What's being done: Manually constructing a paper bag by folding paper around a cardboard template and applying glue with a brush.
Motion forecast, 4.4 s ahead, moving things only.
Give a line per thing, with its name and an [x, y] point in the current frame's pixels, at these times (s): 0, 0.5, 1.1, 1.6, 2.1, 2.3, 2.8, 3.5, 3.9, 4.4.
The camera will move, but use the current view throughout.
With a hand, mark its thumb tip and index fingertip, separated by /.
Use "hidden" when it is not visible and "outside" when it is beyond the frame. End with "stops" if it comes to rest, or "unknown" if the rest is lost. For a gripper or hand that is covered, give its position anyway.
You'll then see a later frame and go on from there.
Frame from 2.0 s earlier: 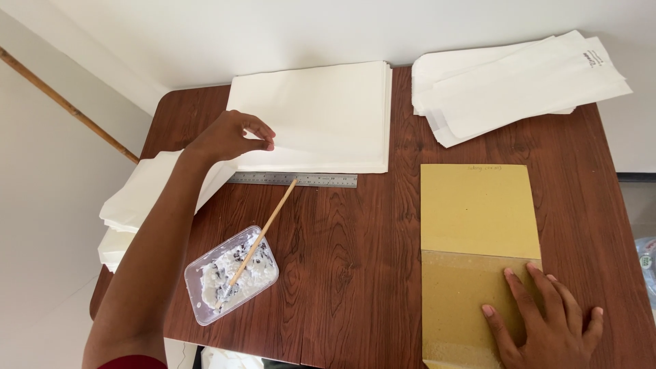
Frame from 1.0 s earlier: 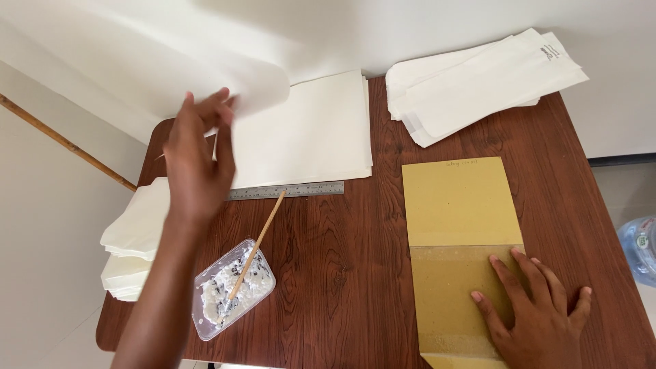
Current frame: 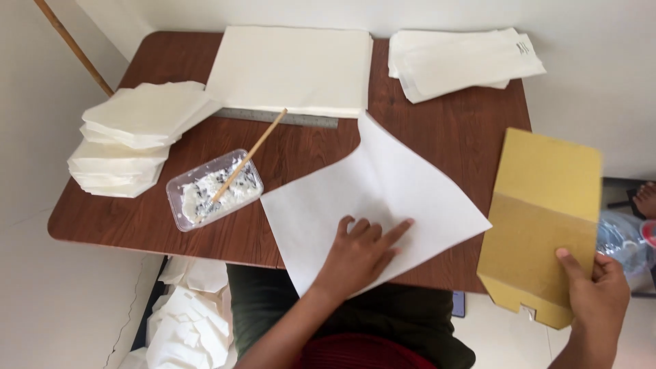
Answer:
white paper sheet: [367, 210] [377, 201] [387, 207] stops
yellow cardboard template: [543, 222] [603, 231] [423, 176] [400, 169] [401, 168] [401, 164] [401, 161] [405, 168] stops
left hand: [396, 251]/[406, 222] [397, 240]/[393, 221] [349, 229]/[343, 211] [347, 237]/[333, 212] [340, 233]/[331, 195] [338, 234]/[329, 195] [337, 234]/[328, 194] [340, 243]/[330, 202] [338, 243]/[320, 201] [335, 252]/[292, 220]
right hand: [565, 251]/[583, 255] [607, 271]/[617, 245] [461, 202]/[470, 168] [423, 214]/[430, 188] [411, 254]/[405, 214] [412, 249]/[407, 209] [417, 245]/[398, 215] [424, 251]/[407, 222] stops

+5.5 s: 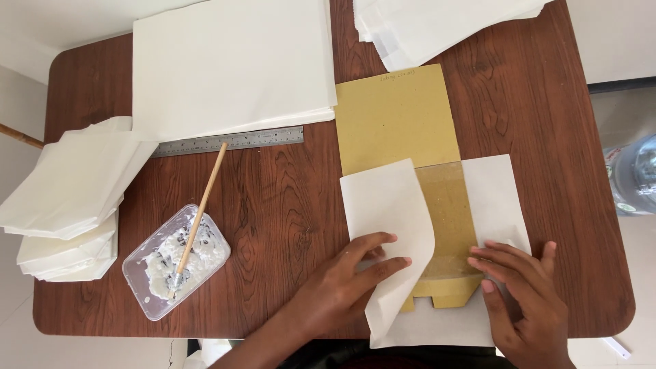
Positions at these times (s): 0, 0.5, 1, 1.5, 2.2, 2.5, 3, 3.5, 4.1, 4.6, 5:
left hand: [372, 271]/[405, 259] [395, 300]/[406, 227] [399, 304]/[416, 229] [401, 310]/[417, 222] [413, 297]/[413, 230] [395, 362]/[360, 311] [344, 330]/[331, 361] [366, 352]/[357, 338] [405, 354]/[394, 325] [389, 367]/[377, 298] [357, 337]/[355, 348]
right hand: [488, 279]/[472, 265] [490, 271]/[473, 249] [488, 265]/[480, 251] [475, 279]/[470, 262] [437, 337]/[446, 298] [459, 306]/[464, 281] [451, 283]/[451, 268] [449, 283]/[447, 270] [449, 298]/[445, 272] [445, 300]/[440, 278] [445, 304]/[441, 279]

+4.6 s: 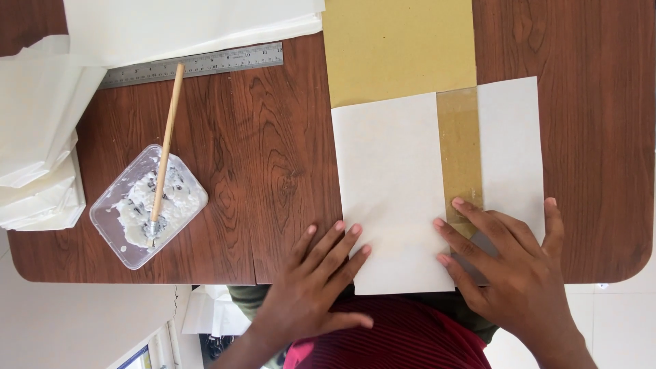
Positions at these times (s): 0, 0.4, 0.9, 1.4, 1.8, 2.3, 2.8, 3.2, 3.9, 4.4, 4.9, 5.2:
left hand: [377, 312]/[367, 246] [344, 284]/[343, 294] [344, 323]/[321, 310] [390, 229]/[409, 151] [393, 228]/[412, 141] [393, 205]/[417, 139] [392, 227]/[412, 145] [391, 229]/[413, 147] [406, 221]/[422, 137] [403, 218]/[420, 132] [404, 214]/[420, 123] [403, 217]/[415, 115]
right hand: [441, 248]/[438, 225] [442, 251]/[439, 226] [439, 256]/[433, 235] [437, 257]/[435, 234] [435, 251]/[434, 231] [352, 321]/[321, 246] [373, 367]/[333, 294] outside/[340, 312] [488, 263]/[517, 230] [478, 266]/[594, 231] [465, 275]/[451, 257] [453, 275]/[437, 256]

